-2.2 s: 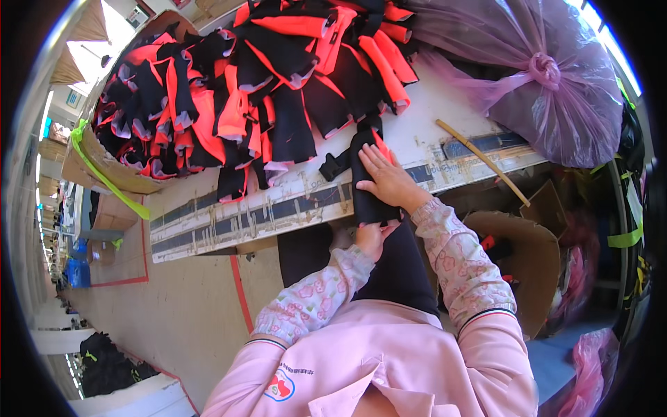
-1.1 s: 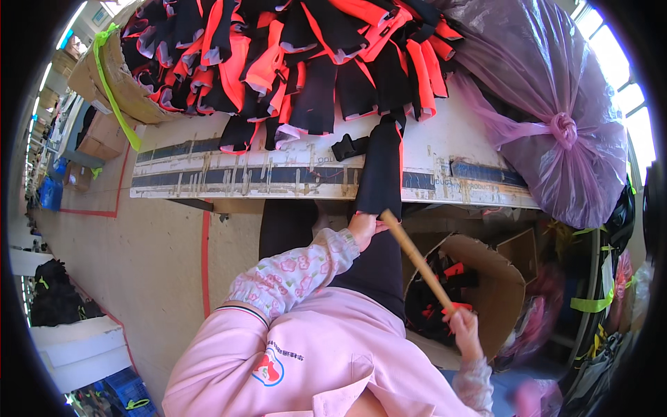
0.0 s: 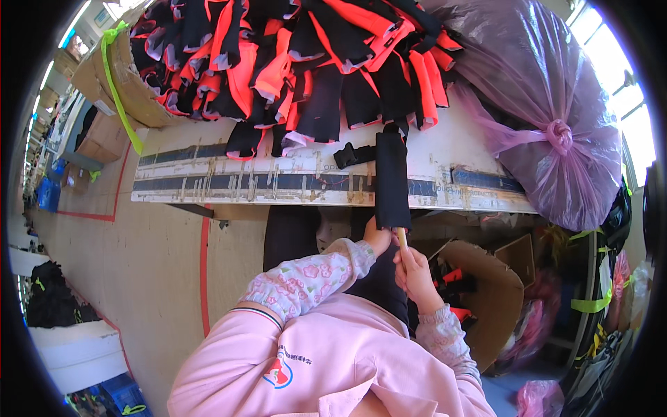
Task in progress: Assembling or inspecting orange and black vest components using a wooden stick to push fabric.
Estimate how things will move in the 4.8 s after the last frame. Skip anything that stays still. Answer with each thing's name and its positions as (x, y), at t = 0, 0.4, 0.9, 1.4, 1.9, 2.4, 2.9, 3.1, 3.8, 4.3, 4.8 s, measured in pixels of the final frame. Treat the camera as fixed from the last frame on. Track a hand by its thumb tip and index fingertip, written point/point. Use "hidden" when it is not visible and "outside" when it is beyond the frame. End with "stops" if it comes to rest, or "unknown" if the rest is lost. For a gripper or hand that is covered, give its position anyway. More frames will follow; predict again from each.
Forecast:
wooden stick: (401, 238) (402, 251) (400, 234) (457, 186) (471, 166) stops
black and orange fabric sleeve: (392, 179) (394, 181) (391, 177) (374, 148) (371, 174) (367, 180) (381, 163) (381, 162) (395, 173) (385, 174) (382, 176)
gray foam pad: hidden hidden hidden hidden hidden (489, 106) (403, 262) (402, 260) (384, 234) hidden hidden
left hand: (396, 218)/(401, 220) (395, 214)/(400, 214) (391, 216)/(397, 213) (374, 180)/(381, 187) (367, 212)/(376, 219) (367, 224)/(375, 224) (383, 210)/(382, 210) (378, 199)/(389, 198) (387, 210)/(398, 205) (392, 222)/(399, 220) (373, 218)/(376, 208)
right hand: (407, 248)/(398, 263) (406, 284)/(395, 295) (401, 246)/(393, 259) (468, 245)/(467, 248) (499, 115)/(499, 112) (500, 111)/(498, 108) (434, 259)/(435, 250) (422, 261)/(423, 255) (393, 249)/(390, 222) (383, 229)/(387, 232) (370, 223)/(366, 218)

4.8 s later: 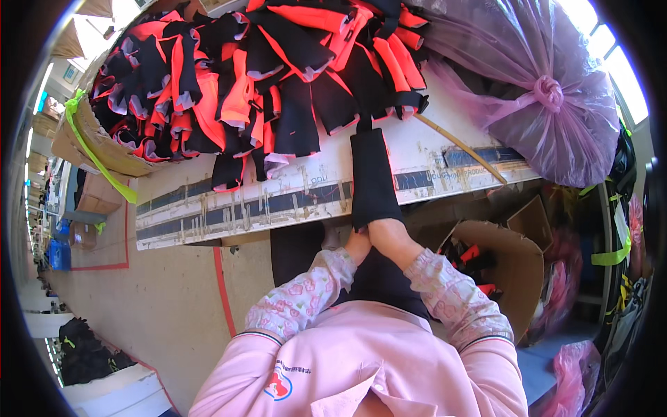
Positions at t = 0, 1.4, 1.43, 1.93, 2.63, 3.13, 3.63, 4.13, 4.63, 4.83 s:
black and orange fabric sleeve: (373, 177) (362, 174) (360, 172) (369, 192) (400, 194) (425, 192) (556, 306) hidden hidden hidden
black and orange fabric sleeve: (295, 47) (295, 47) (295, 47) (295, 47) (295, 47) (295, 47) (295, 47) (361, 138) (382, 188) (379, 188)
left hand: (373, 221)/(374, 209) (369, 215)/(376, 219) (370, 217)/(377, 220) (379, 224)/(379, 226) (349, 176)/(381, 178) (373, 177)/(388, 171) (323, 80)/(302, 82) (362, 174)/(372, 171) (380, 226)/(388, 226) (383, 226)/(388, 223)
right hand: (370, 227)/(366, 223) (370, 224)/(368, 197) (364, 222)/(365, 192) (336, 168)/(344, 138) (430, 232)/(433, 209) (461, 225)/(470, 204) (590, 304)/(592, 294) (465, 230)/(472, 193) (406, 224)/(398, 203) (401, 224)/(396, 206)

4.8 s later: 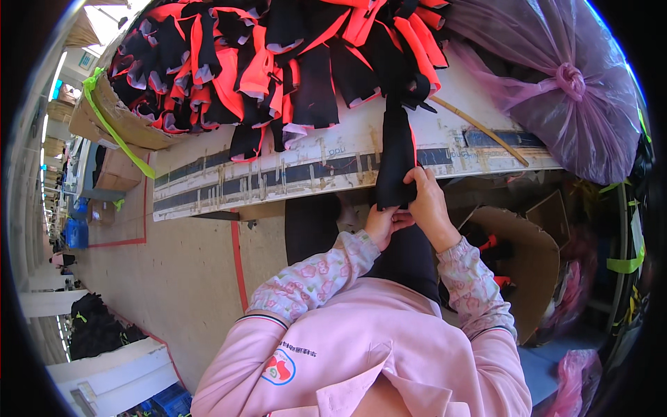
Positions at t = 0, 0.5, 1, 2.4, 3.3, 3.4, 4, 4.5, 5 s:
wooden stick: (482, 127) (482, 127) (482, 127) (482, 127) (454, 229) (437, 251) (420, 211) (431, 221) (419, 222)
left hand: (400, 200)/(405, 199) (390, 200)/(397, 195) (390, 193)/(399, 190) (395, 189)/(403, 182) (403, 188)/(413, 185) (403, 188)/(413, 185) (412, 198)/(418, 201) (421, 196)/(423, 191) (416, 178)/(426, 181)
right hand: (419, 200)/(414, 180) (410, 199)/(407, 178) (408, 201)/(404, 177) (414, 154)/(413, 140) (487, 277)/(482, 284) (472, 297)/(468, 304) (425, 222)/(425, 234) (443, 247)/(443, 262) (429, 239)/(422, 251)

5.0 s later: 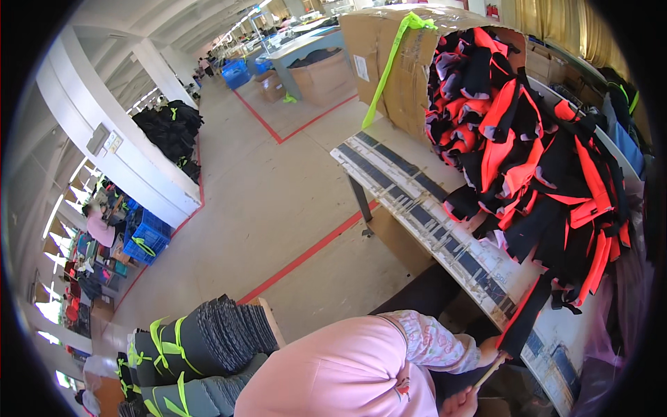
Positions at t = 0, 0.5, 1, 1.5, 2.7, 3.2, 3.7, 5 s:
wooden stick: (490, 371) (490, 359) (496, 362) (580, 336) (580, 344) stops
black and orange fabric sleeve: (524, 316) (520, 309) (523, 302) (522, 290) (522, 290) (533, 291) (540, 298) (523, 315)
gray foam pad: hidden hidden hidden hidden (619, 320) (521, 353) (518, 353) hidden
left hand: (511, 342)/(512, 350) (500, 339)/(503, 344) (502, 327)/(505, 332) (501, 321)/(502, 326) (504, 320)/(505, 327) (513, 325)/(519, 329) (517, 333)/(523, 340) (496, 352)/(504, 349)
right hand: (483, 386)/(472, 389) (476, 372)/(463, 376) (477, 383)/(470, 389) (556, 377)/(554, 380) unknown

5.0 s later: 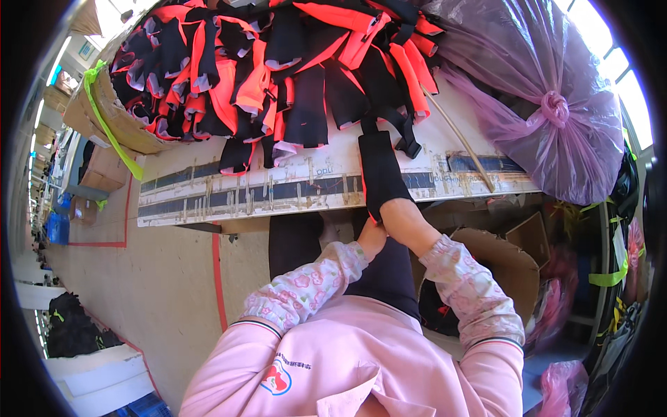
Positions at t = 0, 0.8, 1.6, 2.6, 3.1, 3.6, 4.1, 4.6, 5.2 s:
black and orange fabric sleeve: (381, 174) (375, 170) (374, 170) (365, 168) (358, 183) (369, 175) (405, 193) (454, 216) (478, 305)
left hand: (394, 221)/(399, 211) (383, 219)/(386, 216) (372, 212)/(376, 207) (368, 204)/(376, 210) (374, 214)/(374, 218) (373, 217)/(379, 220) (377, 169)/(398, 162) (388, 179)/(412, 197) (314, 131)/(304, 124)
right hand: (384, 224)/(388, 225) (373, 220)/(376, 226) (369, 221)/(370, 223) (379, 208)/(373, 188) (337, 153)/(351, 125) (389, 237)/(385, 213) (427, 235)/(428, 217) (486, 250)/(490, 232) (522, 277)/(526, 262)

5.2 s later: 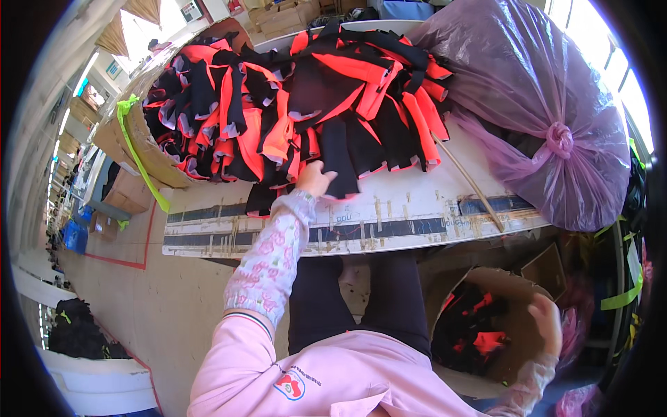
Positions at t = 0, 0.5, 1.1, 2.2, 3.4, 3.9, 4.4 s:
wooden stick: (470, 181) (470, 181) (470, 181) (470, 181) (441, 290) (406, 282) (397, 278)
black and orange fabric sleeve: (338, 160) (370, 216) (367, 221) (361, 224) (377, 225) stops
left hand: (338, 177)/(329, 169) (378, 248)/(373, 235) (353, 256)/(363, 254) (364, 249)/(374, 249) (381, 255)/(392, 256) (387, 265)/(392, 263) (389, 262)/(397, 265)
right hand: (532, 312)/(536, 298) (402, 249)/(393, 230) (394, 258)/(388, 246) (362, 243)/(367, 213) (469, 332)/(463, 336) (415, 296)/(418, 305) (407, 291)/(403, 303)

